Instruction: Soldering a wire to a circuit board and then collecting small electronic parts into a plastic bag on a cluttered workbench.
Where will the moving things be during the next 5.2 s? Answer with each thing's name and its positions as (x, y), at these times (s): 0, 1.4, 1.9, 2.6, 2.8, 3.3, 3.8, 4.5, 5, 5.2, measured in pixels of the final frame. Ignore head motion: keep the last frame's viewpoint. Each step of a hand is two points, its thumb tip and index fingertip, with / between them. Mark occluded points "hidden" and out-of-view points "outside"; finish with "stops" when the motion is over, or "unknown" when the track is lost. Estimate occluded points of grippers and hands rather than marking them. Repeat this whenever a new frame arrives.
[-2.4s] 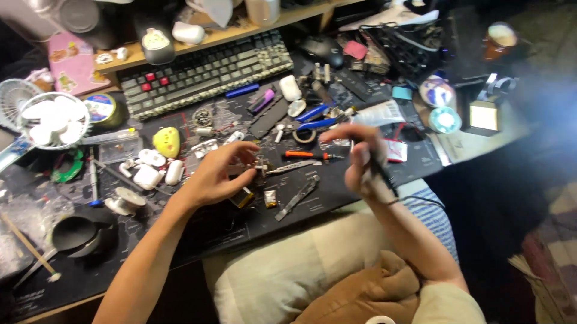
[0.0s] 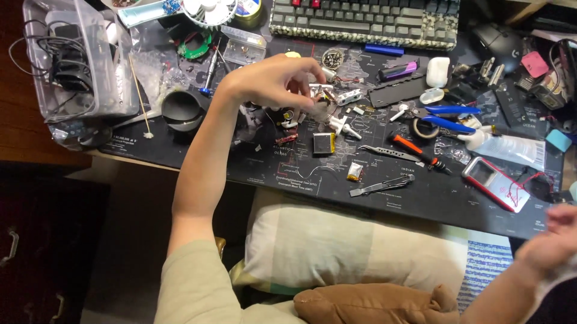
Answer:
yellow plush chick: (292, 55) (303, 27) (294, 45) stops
left hand: (314, 105)/(321, 86) outside outside (334, 67)/(333, 65) (332, 68)/(330, 67) (332, 67)/(328, 65) (330, 68)/(324, 67) (321, 65)/(317, 67) (330, 65)/(327, 66) (333, 71)/(330, 70)
right hand: (571, 218)/(554, 211) (298, 37)/(295, 39) (487, 13)/(479, 3) (532, 107)/(544, 89) (509, 112)/(534, 97) outside/(575, 102) outside outside (560, 121)/outside (502, 105)/(564, 49)

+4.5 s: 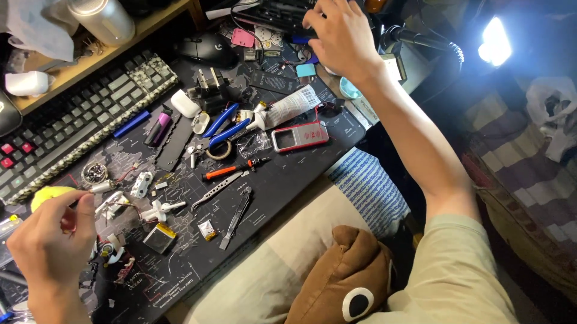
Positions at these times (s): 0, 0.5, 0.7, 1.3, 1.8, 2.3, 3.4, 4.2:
blue-handled cutters: (225, 126) (225, 126) (225, 126) (225, 126) (225, 126) (225, 126) (225, 126) (240, 116)
large white glue tube: (290, 107) (290, 107) (290, 107) (290, 107) (290, 107) (290, 107) (303, 101) (314, 97)
small crumpled white tube: hidden hidden hidden (259, 119) (250, 115) (246, 107) (279, 81) (279, 81)
black plug adapter: (211, 87) (211, 87) (211, 87) (245, 69) stops
left hand: (87, 194)/(85, 198) (86, 193)/(87, 195) (93, 196)/(91, 196) (99, 196)/(99, 197) (98, 196)/(99, 197) (103, 198)/(102, 198) (98, 198)/(97, 201) (70, 198)/(72, 200)
right hand: (312, 38)/(310, 26) (279, 77)/(279, 57) (234, 102)/(216, 45) (256, 79)/(234, 44) (246, 122)/(244, 108) (253, 116)/(257, 113) (291, 116)/(289, 92) (244, 121)/(237, 116)

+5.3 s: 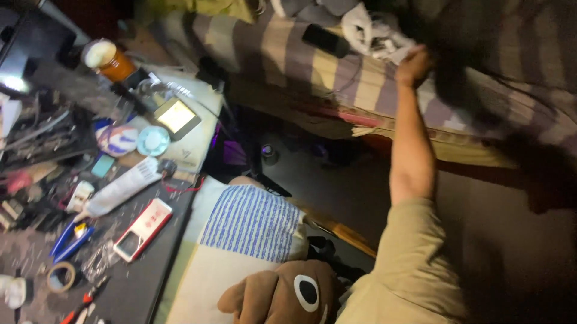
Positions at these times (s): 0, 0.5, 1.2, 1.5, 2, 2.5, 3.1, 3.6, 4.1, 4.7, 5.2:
white plastic bag with blue logo: (377, 38) (411, 105) outside outside outside outside (201, 302) (184, 319) outside outside outside
right hand: (414, 55)/(411, 52) outside outside outside outside outside outside outside outside outside outside

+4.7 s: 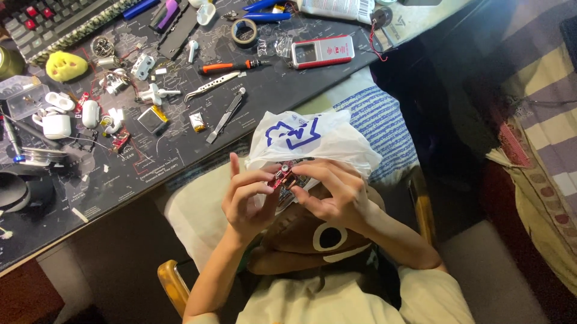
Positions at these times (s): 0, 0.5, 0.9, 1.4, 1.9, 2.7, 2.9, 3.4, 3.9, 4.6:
red circuit board with wires: (282, 177) (286, 181) (288, 190) (287, 197) (288, 194) (277, 191) (271, 193) (241, 201) (148, 188) (261, 193)
left hand: (281, 180)/(272, 189) (285, 194)/(278, 180) (292, 205)/(282, 167) (291, 211)/(285, 170) (294, 215)/(289, 172) (280, 207)/(277, 164) (280, 209)/(275, 167) (266, 216)/(243, 172) (180, 198)/(150, 171) (269, 215)/(247, 177)
right hand: (290, 186)/(293, 170) (290, 190)/(292, 173) (291, 200)/(290, 186) (301, 204)/(296, 184) (311, 190)/(295, 176) (290, 199)/(284, 194) (284, 192)/(277, 198) (263, 185)/(258, 191) (174, 167)/(156, 169) (276, 188)/(266, 173)

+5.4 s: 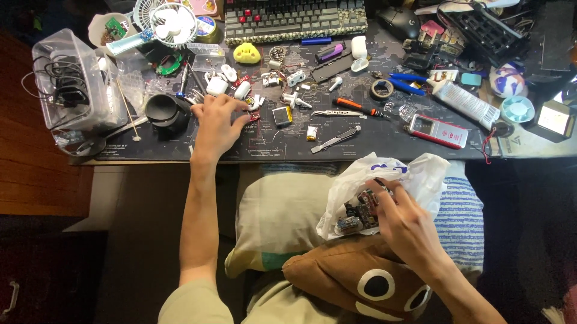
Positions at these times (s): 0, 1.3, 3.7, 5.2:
white plastic bag with blue logo: (383, 193) (371, 194) hidden hidden
small red circuit board: (252, 117) (234, 104) hidden (266, 65)
left hand: (249, 117)/(248, 111) (231, 102)/(233, 100) (287, 83)/(283, 82) (264, 58)/(263, 64)
right hand: (382, 207)/(372, 182) (382, 206)/(393, 176) outside (283, 92)/(281, 82)

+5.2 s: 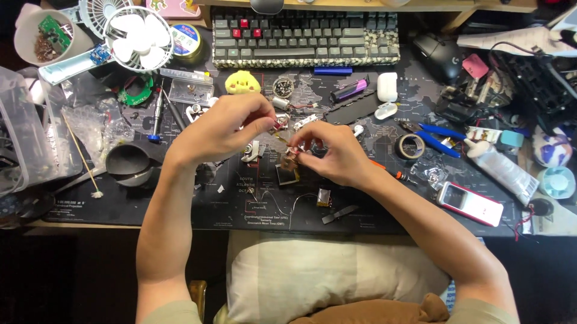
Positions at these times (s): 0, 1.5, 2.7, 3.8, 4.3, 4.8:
small red circuit board: (275, 124) (302, 147) (305, 143) (270, 149) (271, 127) (272, 122)
small copper-brown circuit module: (290, 158) (309, 140) (309, 136) (301, 141) (300, 141) (300, 151)
left hand: (274, 119)/(271, 124) (304, 143)/(297, 152) (301, 137)/(297, 143) (272, 141)/(273, 149) (271, 123)/(268, 130) (269, 119)/(267, 126)
right hand: (294, 154)/(292, 145) (307, 145)/(305, 130) (301, 144)/(306, 130) (304, 146)/(307, 130) (305, 143)/(306, 127) (304, 133)/(296, 131)

